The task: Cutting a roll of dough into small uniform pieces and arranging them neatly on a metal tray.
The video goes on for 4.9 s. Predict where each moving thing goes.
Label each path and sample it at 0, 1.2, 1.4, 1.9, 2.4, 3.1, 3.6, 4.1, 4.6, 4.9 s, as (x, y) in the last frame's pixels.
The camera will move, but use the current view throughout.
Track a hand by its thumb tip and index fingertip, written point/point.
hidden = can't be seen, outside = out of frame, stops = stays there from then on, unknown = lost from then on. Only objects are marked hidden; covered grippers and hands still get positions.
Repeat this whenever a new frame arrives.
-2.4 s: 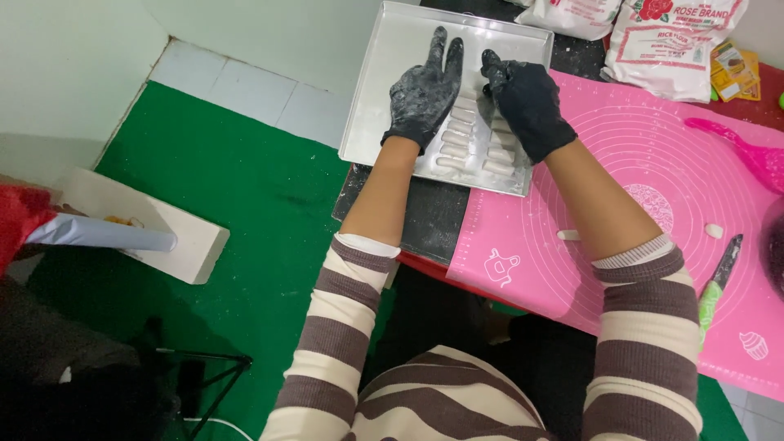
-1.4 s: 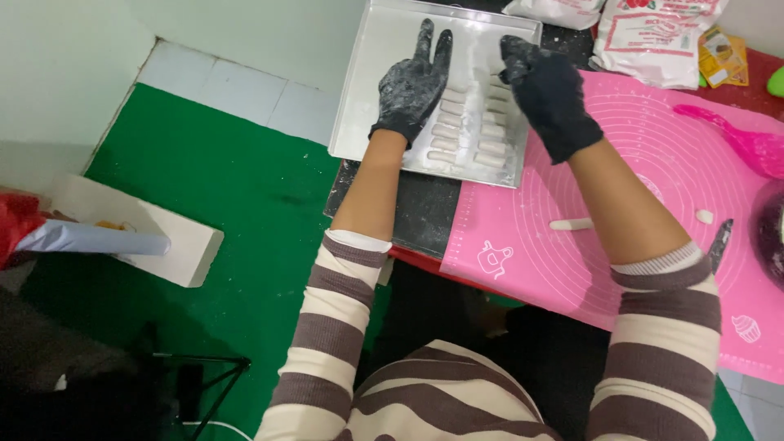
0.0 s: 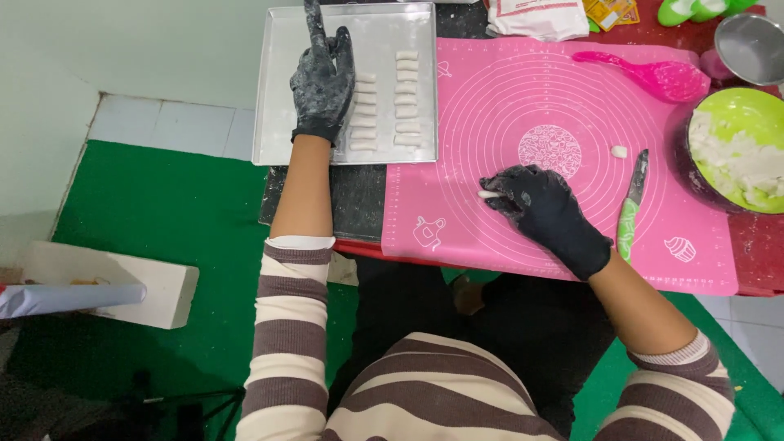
long white dough roll: (494, 194) (536, 139) (534, 138) (533, 141) (529, 152) hidden hidden hidden hidden hidden
left hand: (344, 39)/(329, 35) (338, 39)/(295, 12) (336, 36)/(295, 10) (336, 35)/(295, 12) (334, 36)/(300, 14) (338, 37)/(296, 10) (339, 37)/(297, 11) (339, 36)/(298, 10) (335, 47)/(319, 39) (338, 37)/(314, 22)
right hand: (486, 199)/(482, 187) (545, 133)/(542, 117) (558, 124)/(542, 108) (537, 156)/(523, 134) (538, 135)/(532, 109) (503, 104)/(504, 68) (513, 209)/(515, 162) (513, 239)/(518, 184) (506, 212)/(506, 165) (507, 202)/(506, 157)

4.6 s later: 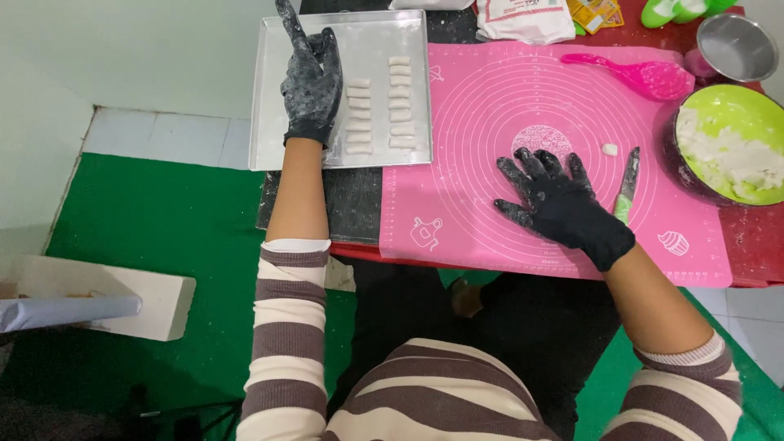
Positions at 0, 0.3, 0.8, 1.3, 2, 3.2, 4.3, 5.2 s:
green-handled knife: (626, 195) (626, 195) (626, 195) (626, 195) (633, 195) (620, 181) (594, 152) (591, 159)
left hand: (329, 50)/(313, 43) (332, 39)/(308, 26) (333, 39)/(304, 19) (333, 38)/(287, 14) (455, 72)/(467, 43) (549, 128)/(552, 114) (566, 171)/(560, 164) (554, 171)/(560, 161)
right hand: (502, 209)/(501, 163) (502, 199)/(500, 155) (493, 112)/(497, 81) (520, 181)/(505, 149) (605, 210)/(638, 197) (588, 203)/(638, 176) (589, 146)/(634, 124) (603, 152)/(606, 144)

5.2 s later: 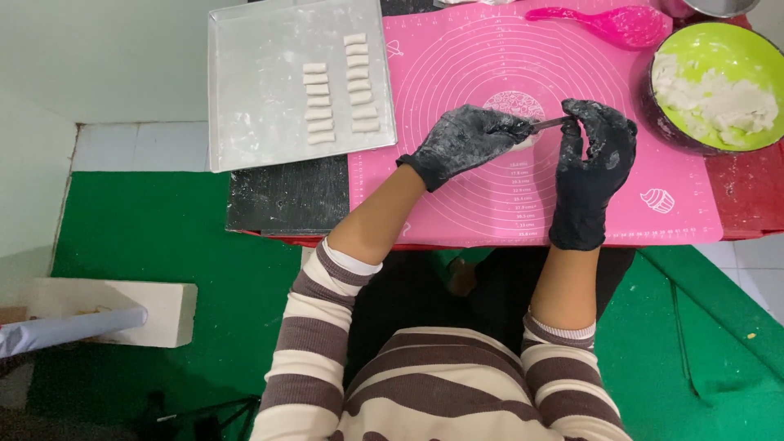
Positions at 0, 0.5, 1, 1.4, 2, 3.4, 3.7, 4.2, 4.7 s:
right hand: (567, 115)/(568, 106) (573, 119)/(570, 106) (562, 117)/(570, 102) (582, 110)/(583, 97) (585, 110)/(598, 96) (544, 133)/(553, 130) (549, 133)/(557, 127) (561, 130)/(567, 121) (571, 127)/(577, 109)

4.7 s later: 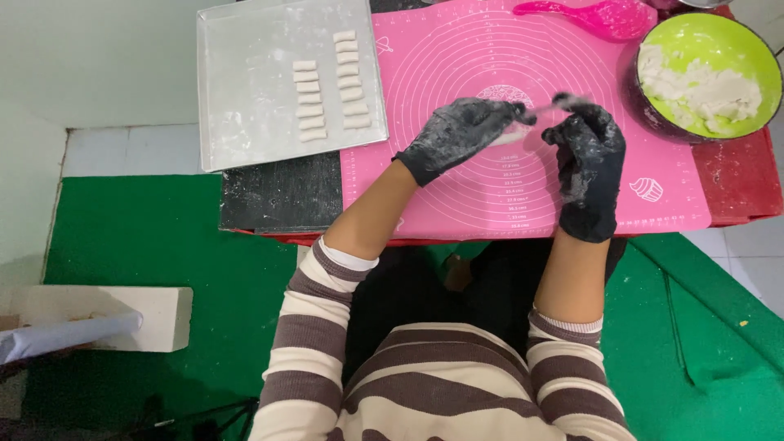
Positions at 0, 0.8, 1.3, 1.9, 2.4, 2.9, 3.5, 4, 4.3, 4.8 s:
green-handled knife: (537, 111) (547, 124) (548, 124) (548, 130) (540, 118) (540, 127) (542, 127) (534, 113) (539, 121) (544, 123)
left hand: (515, 122)/(520, 116) (525, 140)/(524, 122) (529, 140)/(531, 120) (530, 145)/(528, 129) (523, 137)/(521, 113) (528, 143)/(527, 119) (529, 136)/(514, 136) (523, 117)/(507, 122) (524, 138)/(518, 122) (530, 139)/(519, 124)
right hand: (562, 120)/(567, 102) (548, 119)/(555, 118) (568, 108)/(575, 118) (603, 112)/(585, 122) (579, 105)/(599, 88) (578, 108)/(583, 115) (608, 118)/(580, 124) (603, 120)/(582, 108) (567, 114)/(564, 123) (583, 121)/(572, 124)

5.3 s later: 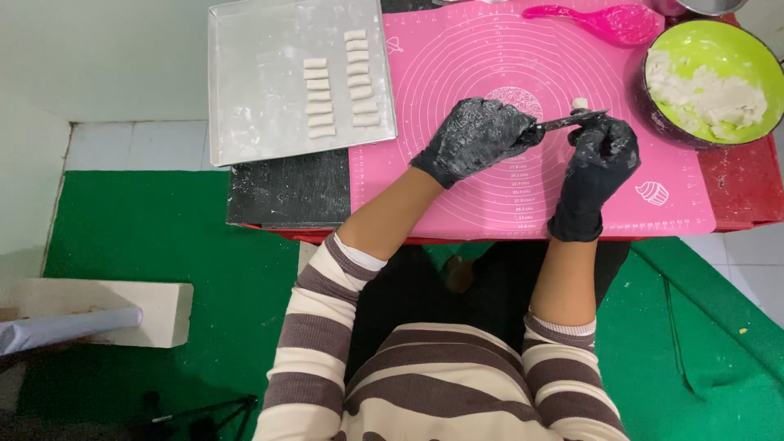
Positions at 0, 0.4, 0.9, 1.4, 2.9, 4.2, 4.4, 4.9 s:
left hand: (532, 141)/(522, 126) (525, 134)/(515, 118) (530, 139)/(522, 123) (530, 142)/(524, 119) (529, 130)/(506, 138) (531, 131)/(506, 138) (532, 133)/(508, 142) (529, 123)/(508, 129)
right hand: (603, 124)/(587, 121) (565, 115)/(567, 125) (565, 127)/(567, 143) (578, 124)/(578, 140) (600, 122)/(589, 148) (606, 120)/(591, 143) (619, 116)/(603, 141) (592, 121)/(575, 136)

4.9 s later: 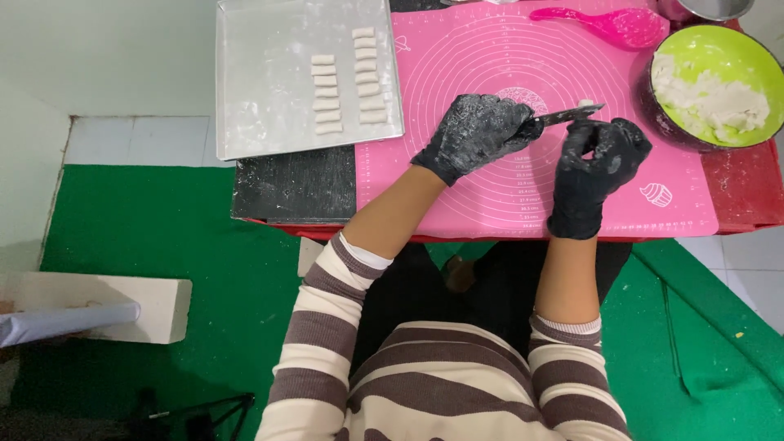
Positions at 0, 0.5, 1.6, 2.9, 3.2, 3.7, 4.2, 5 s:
green-handled knife: (548, 119) (548, 122) (548, 123) (551, 126) (552, 128) (552, 131) (548, 127) (533, 100)
left hand: (534, 122)/(513, 127) (533, 136)/(524, 122) (533, 131)/(520, 130) (535, 138)/(524, 128) (538, 132)/(515, 138) (538, 137)/(517, 138) (534, 131)/(515, 135) (526, 120)/(515, 95)
right hand: (597, 120)/(580, 135) (580, 116)/(583, 138) (598, 109)/(589, 145) (588, 111)/(589, 136) (613, 121)/(599, 140) (623, 122)/(616, 122) (642, 126)/(622, 121) (612, 121)/(592, 108)

